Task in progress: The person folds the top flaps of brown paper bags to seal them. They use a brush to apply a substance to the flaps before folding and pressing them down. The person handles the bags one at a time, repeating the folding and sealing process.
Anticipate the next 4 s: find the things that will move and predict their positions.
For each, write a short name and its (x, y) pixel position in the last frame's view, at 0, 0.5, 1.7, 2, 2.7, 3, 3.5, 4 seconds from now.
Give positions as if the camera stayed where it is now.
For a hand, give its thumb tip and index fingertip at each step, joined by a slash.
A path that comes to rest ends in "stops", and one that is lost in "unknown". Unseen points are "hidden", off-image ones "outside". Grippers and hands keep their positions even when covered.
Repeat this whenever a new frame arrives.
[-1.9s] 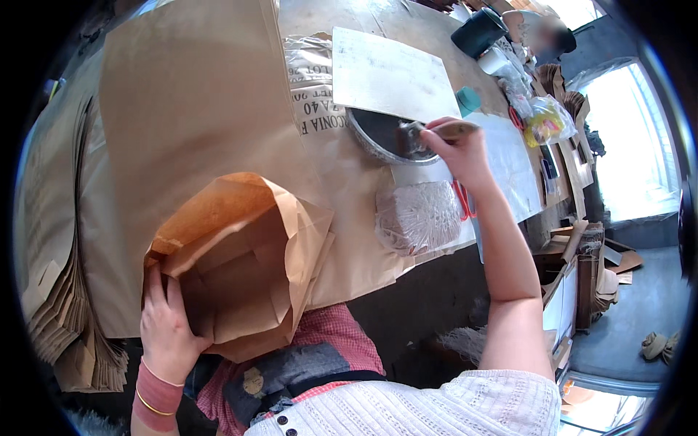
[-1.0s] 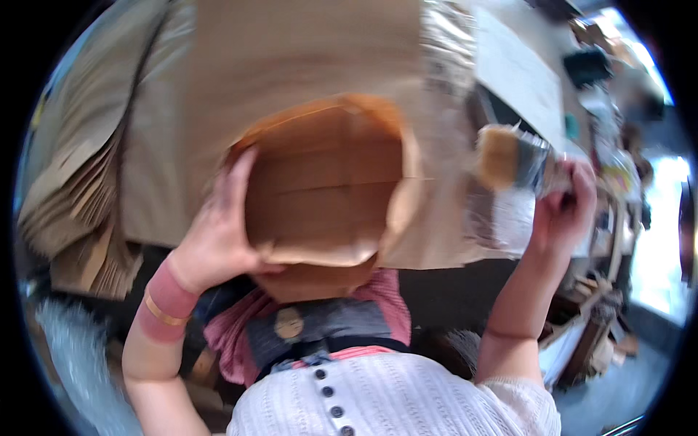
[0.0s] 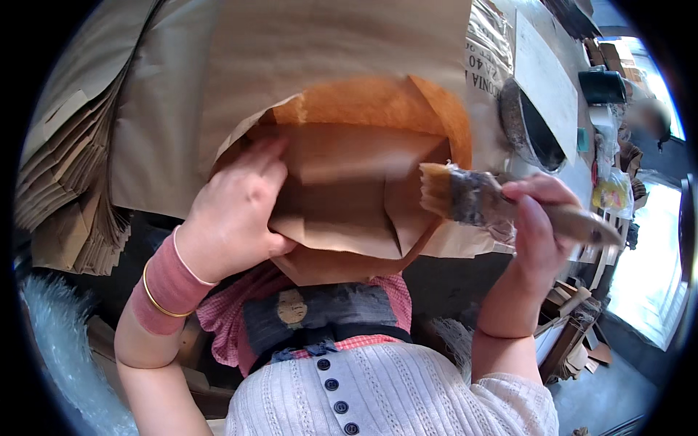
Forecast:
wooden-handled glue brush: (507, 205) (433, 167) (456, 191) (518, 107) (470, 119) (499, 107) (427, 102) (424, 116)
left hand: (281, 225)/(281, 164) (280, 210)/(275, 181) (297, 136)/(288, 132) (305, 140)/(306, 143) (298, 150)/(295, 147) (301, 148)/(295, 145) (301, 148)/(295, 144) (293, 167)/(277, 117)
right hand: (492, 199)/(489, 190) (431, 173)/(423, 158) (450, 186)/(451, 187) (549, 154)/(534, 121) (509, 156)/(490, 124) (516, 147)/(499, 117) (477, 130)/(453, 107) (456, 128)/(430, 105)

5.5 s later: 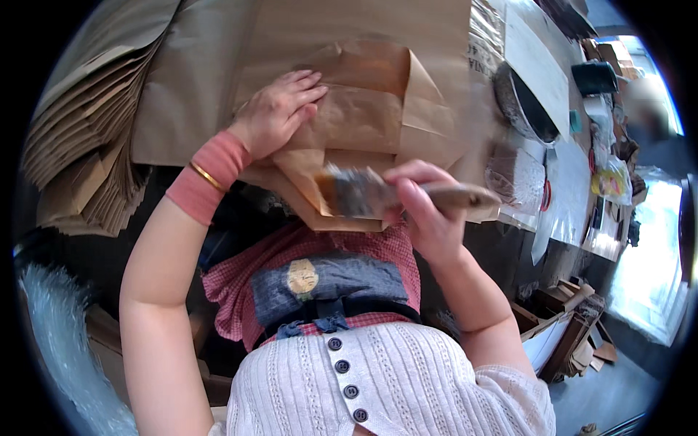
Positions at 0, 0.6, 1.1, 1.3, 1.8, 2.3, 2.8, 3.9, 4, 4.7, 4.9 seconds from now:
wooden-handled glue brush: (398, 196) (425, 237) (363, 244) (378, 251) (402, 247) (433, 56) (357, 45) (533, 172) stops
brown paper bag: (360, 87) (357, 92) (355, 97) (356, 101) (362, 92) (361, 67) (355, 63) (361, 63) (361, 61) (362, 69) (361, 72)
right hand: (389, 186)/(382, 184) (409, 228)/(408, 225) (365, 253)/(348, 232) (384, 268)/(372, 248) (397, 246)/(389, 229) (422, 54)/(422, 55) (351, 41)/(358, 48) (429, 118)/(433, 112) (429, 118)/(433, 112) (406, 118)/(399, 102) (399, 116)/(400, 110)

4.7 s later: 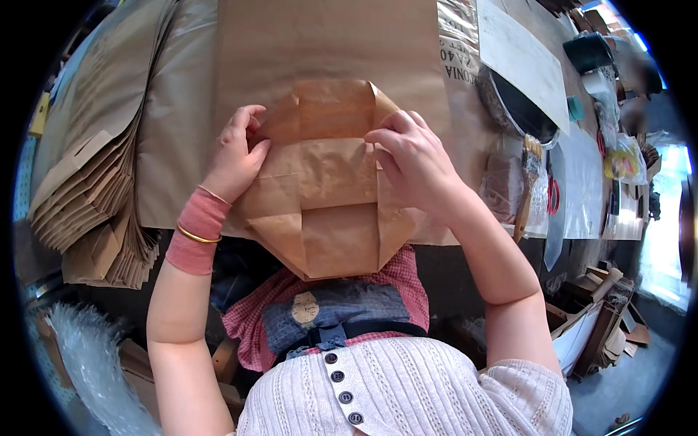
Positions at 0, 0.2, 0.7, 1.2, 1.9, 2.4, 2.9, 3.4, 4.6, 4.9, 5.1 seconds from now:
brown paper bag: (330, 109) (335, 110) (340, 116) (343, 110) (332, 113) (332, 129) (334, 134) (329, 118) (327, 106) (336, 106) (324, 70)
left hand: (263, 141)/(263, 111) (267, 141)/(266, 116) (273, 139)/(271, 124) (275, 141)/(273, 124) (262, 152)/(264, 142) (260, 178)/(269, 155) (264, 228)/(286, 221) (280, 193)/(267, 192) (317, 224)/(314, 159) (300, 223)/(271, 154) (356, 183)/(356, 148)
right hand: (382, 154)/(373, 137) (377, 150)/(379, 142) (392, 160)/(398, 158) (425, 140)/(424, 116) (407, 149)/(408, 142) (417, 189)/(402, 167) (425, 236)/(413, 213) (398, 192)/(409, 188) (325, 226)/(328, 167) (374, 214)/(395, 162) (432, 189)/(438, 152)

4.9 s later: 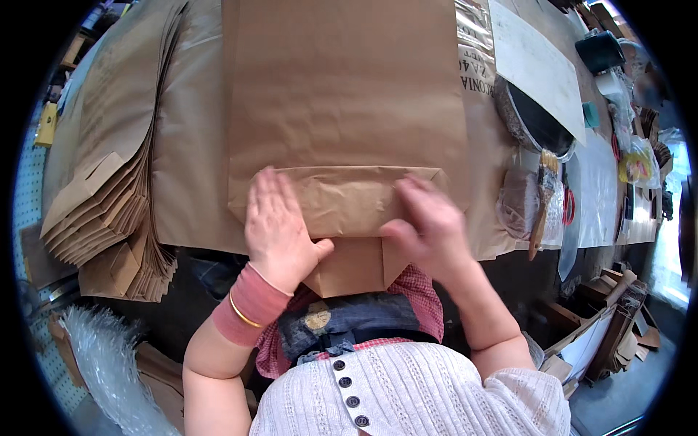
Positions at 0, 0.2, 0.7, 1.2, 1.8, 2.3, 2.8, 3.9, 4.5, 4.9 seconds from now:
brown paper bag: (345, 118) (330, 80) (77, 111) (103, 113) stops
brown paper bag: (351, 267) (351, 267) (351, 267) (351, 267) (328, 138) (333, 132) (338, 132) (332, 138) (309, 131) (299, 133)
left hand: (312, 238)/(280, 172) (366, 199)/(366, 164) (65, 178)/(68, 159) (112, 202)/(110, 176) (254, 181)/(256, 179) (290, 232)/(256, 169) (313, 156)/(291, 122) (270, 152)/(277, 134) (277, 151)/(279, 138) (275, 150)/(278, 145)
right hand: (385, 232)/(405, 179) (442, 210)/(449, 171) (392, 182)/(377, 165) (433, 180)/(435, 149) (417, 172)/(409, 166) (381, 230)/(407, 159) (401, 154)/(401, 143) (288, 165)/(302, 165) (286, 157)/(294, 153) (286, 162)/(291, 160)

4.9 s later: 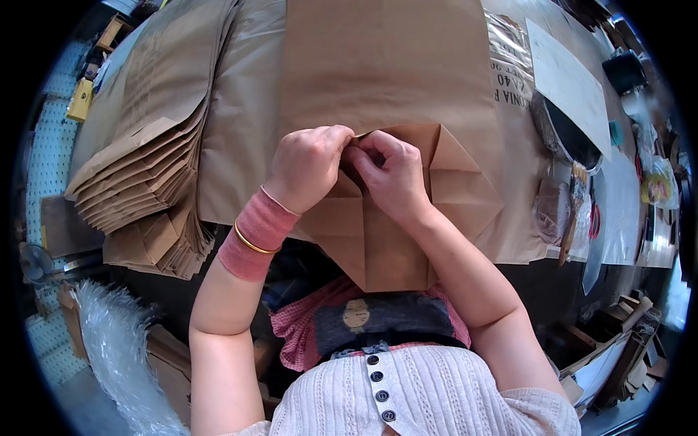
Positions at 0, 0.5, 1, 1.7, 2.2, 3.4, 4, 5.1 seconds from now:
brown paper bag: (387, 120) (385, 115) (383, 117) (382, 122) (380, 125) (375, 123) (372, 128) (371, 136)
left hand: (345, 139)/(348, 136) (347, 140)/(352, 138) (350, 145)/(354, 142) (348, 149)/(354, 142) (347, 149)/(356, 142) (353, 153)/(352, 147) (351, 152)/(349, 152) (339, 155)/(345, 148)
right hand: (353, 152)/(357, 152) (376, 161)/(374, 156) (408, 167)/(400, 145) (405, 157)/(390, 137) (402, 159)/(388, 139) (367, 153)/(371, 150) (368, 163)/(367, 157) (353, 161)/(366, 159)

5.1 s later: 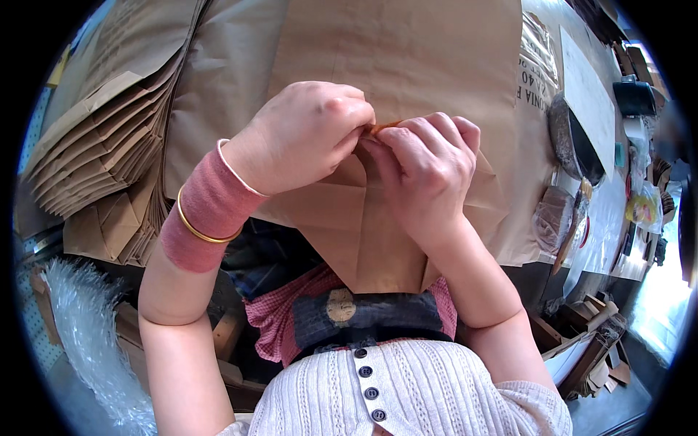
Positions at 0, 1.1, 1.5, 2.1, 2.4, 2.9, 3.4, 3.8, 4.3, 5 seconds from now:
brown paper bag: (395, 114) (393, 120) (393, 121) (391, 125) (392, 126) (390, 132) (390, 136) (396, 142) (398, 129) (401, 118)
left hand: (350, 130)/(357, 123) (344, 125)/(345, 125) (344, 132)/(344, 129) (344, 126)/(344, 124) (339, 125)/(340, 125) (337, 118)/(340, 120) (392, 160)/(394, 154) (392, 185)/(386, 183) (329, 229)/(326, 205) (331, 218)/(347, 171)
right hand: (368, 142)/(385, 141) (377, 171)/(380, 159) (373, 176)/(379, 177) (367, 197)/(366, 183) (358, 194)/(361, 185) (355, 225)/(361, 194) (340, 239)/(347, 217) (409, 281)/(430, 209) (445, 235)/(430, 199) (452, 190)/(461, 186)

